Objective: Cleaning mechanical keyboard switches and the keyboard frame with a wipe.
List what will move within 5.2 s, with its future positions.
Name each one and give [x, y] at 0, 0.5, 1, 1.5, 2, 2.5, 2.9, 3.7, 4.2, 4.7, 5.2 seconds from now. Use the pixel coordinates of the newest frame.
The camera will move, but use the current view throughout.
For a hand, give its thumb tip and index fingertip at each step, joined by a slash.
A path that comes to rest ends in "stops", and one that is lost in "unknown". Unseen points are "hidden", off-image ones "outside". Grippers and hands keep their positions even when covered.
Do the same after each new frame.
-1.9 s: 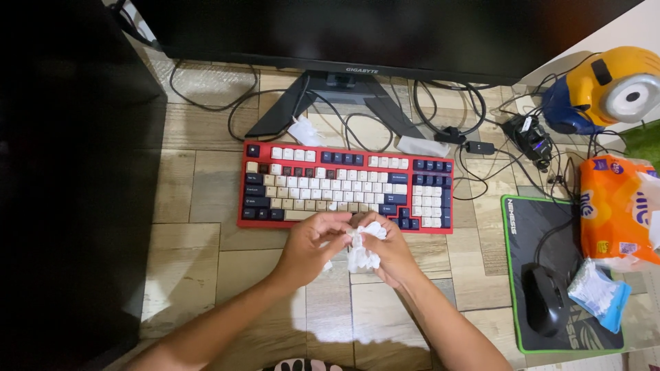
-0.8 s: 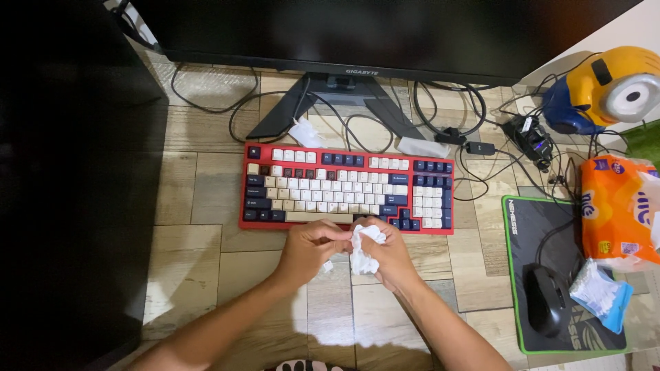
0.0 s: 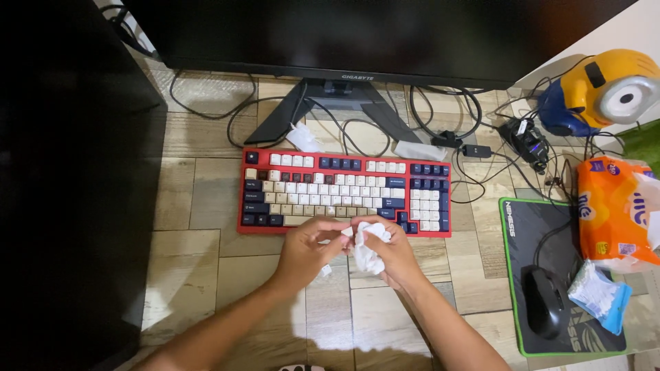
crumpled white wipe: [369, 248] [362, 254] [371, 244] [361, 252] [369, 246] [366, 253] [350, 209] [282, 169] [279, 167] [282, 173] [330, 219]
white keycap: [346, 232] [343, 230] [339, 229] [344, 232] [350, 236] [344, 225] [323, 197] [260, 168] [259, 167] [260, 169] [262, 171]
left hand: [344, 242]/[348, 228] [345, 245]/[346, 235] [342, 239]/[340, 220] [345, 245]/[347, 226] [349, 247]/[354, 227] [339, 237]/[340, 223] [319, 214]/[318, 188] [253, 169]/[254, 164] [250, 170]/[251, 165] [253, 178]/[254, 172] [298, 244]/[291, 238]
right hand: [360, 235]/[354, 224] [354, 241]/[353, 234] [366, 224]/[353, 218] [355, 236]/[353, 229] [363, 229]/[351, 234] [360, 231]/[350, 229] [328, 207]/[327, 191] [264, 177]/[263, 164] [261, 174]/[261, 163] [265, 174]/[266, 167] [325, 233]/[317, 208]

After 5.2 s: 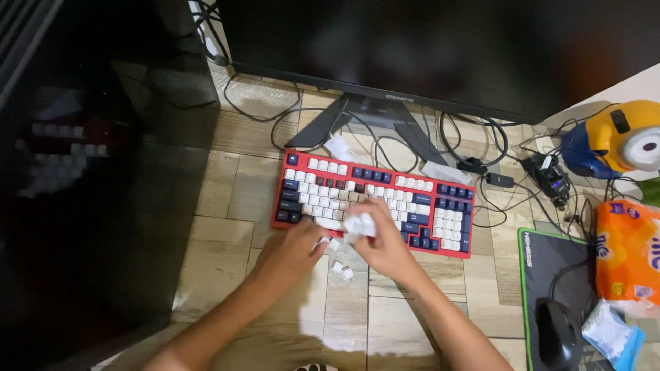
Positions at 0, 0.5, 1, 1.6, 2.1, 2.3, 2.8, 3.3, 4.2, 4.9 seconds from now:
crumpled white wipe: [359, 225] [375, 244] [371, 242] [369, 250] [367, 246] [369, 248] [372, 245] [371, 243] [370, 248] [369, 248]
white keycap: [323, 241] [328, 243] [331, 247] [349, 243] [349, 243] [350, 244] [354, 246] [351, 244] hidden hidden
left hand: [325, 245]/[319, 239] [321, 252]/[327, 241] [329, 255]/[330, 242] [349, 253]/[351, 237] [347, 251]/[351, 237] [347, 256]/[351, 244] [349, 254]/[356, 241] [347, 246]/[354, 236] [349, 255]/[354, 240] [351, 256]/[349, 235]
right hand: [352, 237]/[349, 213] [371, 245]/[377, 236] [367, 243]/[368, 237] [357, 251]/[356, 239] [357, 245]/[354, 244] [357, 246]/[355, 246] [366, 239]/[358, 244] [360, 242]/[358, 238] [360, 245]/[356, 243] [356, 249]/[355, 241]

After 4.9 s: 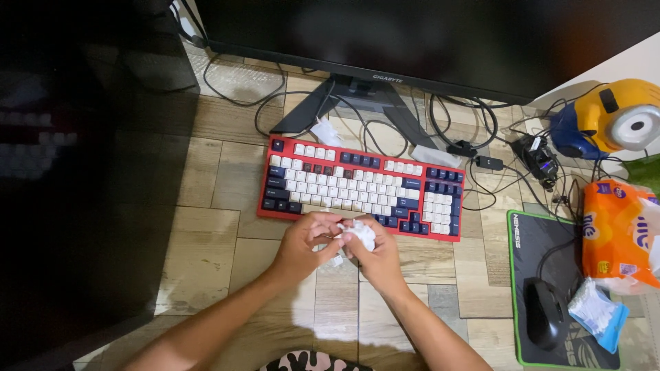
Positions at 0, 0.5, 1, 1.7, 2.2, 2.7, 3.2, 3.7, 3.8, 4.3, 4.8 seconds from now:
crumpled white wipe: [360, 235] [368, 231] [368, 245] [374, 219] [375, 177] [374, 173] [372, 173] [377, 208] [378, 213] [376, 231] [371, 232]
white keycap: hidden [340, 235] [343, 234] [349, 208] [355, 166] [354, 167] stops
left hand: [342, 244]/[339, 222] [340, 243]/[337, 223] [338, 241]/[342, 228] [345, 214]/[347, 196] [349, 170]/[351, 162] [351, 170]/[350, 161] [349, 175]/[345, 174] [334, 228]/[327, 225] [323, 231]/[320, 232] [327, 244]/[328, 238] [338, 244]/[339, 228]
right hand: [346, 237]/[346, 229] [356, 231]/[351, 224] [348, 244]/[348, 222] [354, 219]/[354, 202] [356, 177]/[359, 163] [358, 173]/[360, 162] [357, 176]/[360, 168] [373, 222]/[363, 192] [373, 230]/[367, 203] [374, 224]/[371, 222] [364, 234]/[364, 222]

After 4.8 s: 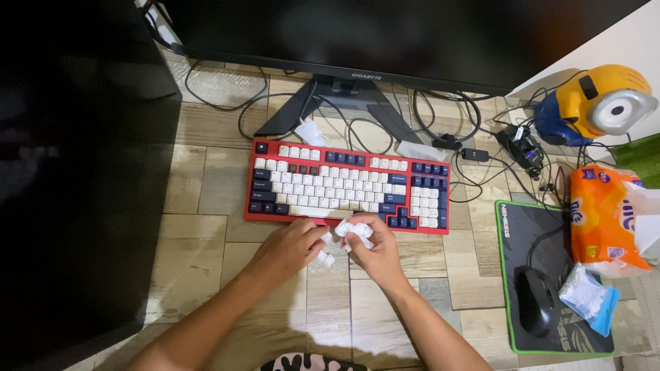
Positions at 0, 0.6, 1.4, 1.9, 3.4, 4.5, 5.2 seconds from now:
white keycap: [327, 237] hidden hidden hidden hidden [335, 239] [334, 224]
left hand: [323, 247]/[323, 231] [327, 243]/[332, 229] [329, 242]/[331, 221] [327, 240]/[329, 223] [333, 244]/[336, 233] [328, 239]/[334, 237] [326, 233]/[331, 218]
right hand: [348, 236]/[348, 224] [339, 242]/[338, 226] [338, 240]/[337, 231] [339, 239]/[335, 231] [343, 241]/[344, 228] [350, 231]/[350, 217] [338, 235]/[341, 220]

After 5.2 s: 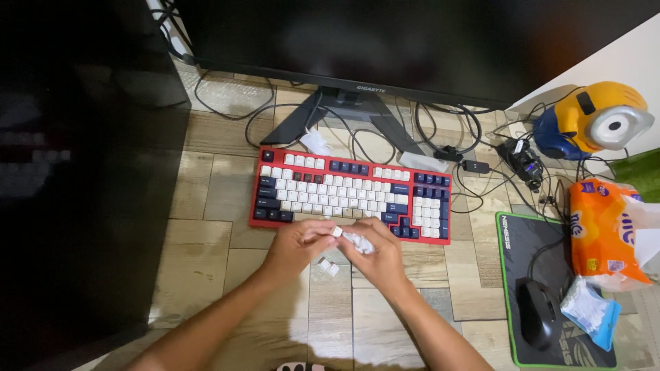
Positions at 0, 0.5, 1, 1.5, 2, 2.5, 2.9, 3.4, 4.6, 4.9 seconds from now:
crumpled white wipe: [360, 243] [341, 184] [341, 180] [345, 191] [349, 203] [368, 225] [351, 235] [349, 242] [350, 251] [357, 243]
white keycap: [337, 232] [322, 176] stops
white keycap: [324, 264] [324, 264] [324, 264] [324, 264] [324, 264] [323, 261] [330, 238] hidden hidden [336, 232]
left hand: [329, 241]/[334, 226] [316, 180]/[316, 170] [315, 175]/[316, 170] [319, 179]/[316, 177] [323, 214]/[328, 198] [322, 269]/[323, 263] [332, 249]/[331, 236] [330, 246]/[334, 234] [334, 249]/[334, 221] [333, 242]/[332, 210]
right hand: [341, 243]/[345, 228] [324, 187]/[328, 174] [323, 184]/[325, 171] [323, 183]/[326, 177] [335, 203]/[337, 190] [363, 230]/[363, 210] [350, 240]/[353, 225] [345, 245]/[343, 232] [347, 238]/[341, 240] [353, 231]/[346, 234]

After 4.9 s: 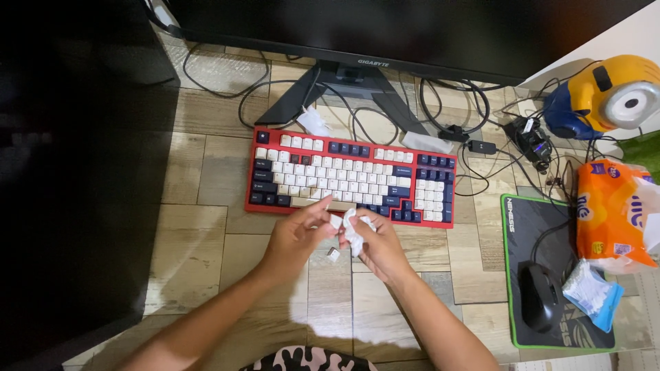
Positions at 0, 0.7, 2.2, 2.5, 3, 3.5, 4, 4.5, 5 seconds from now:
crumpled white wipe: [357, 231] [363, 227] [346, 230] [336, 204] [317, 160] [326, 155] [322, 156] [322, 155] [344, 172]
white keycap: [335, 221] [334, 226] hidden hidden [298, 152] [297, 156] [297, 154] hidden hidden
left hand: [332, 230]/[331, 197] [329, 229]/[337, 220] [322, 222]/[329, 208] [312, 209]/[317, 189] [296, 159]/[294, 148] [294, 158]/[295, 150] [295, 159]/[293, 154] [291, 163]/[287, 166] [303, 188]/[303, 176]
right hand: [353, 218]/[346, 221] [358, 218]/[360, 216] [336, 230]/[336, 212] [327, 205]/[329, 191] [305, 164]/[304, 149] [306, 160]/[305, 151] [301, 163]/[306, 154] [301, 166]/[307, 161] [330, 173]/[329, 159]

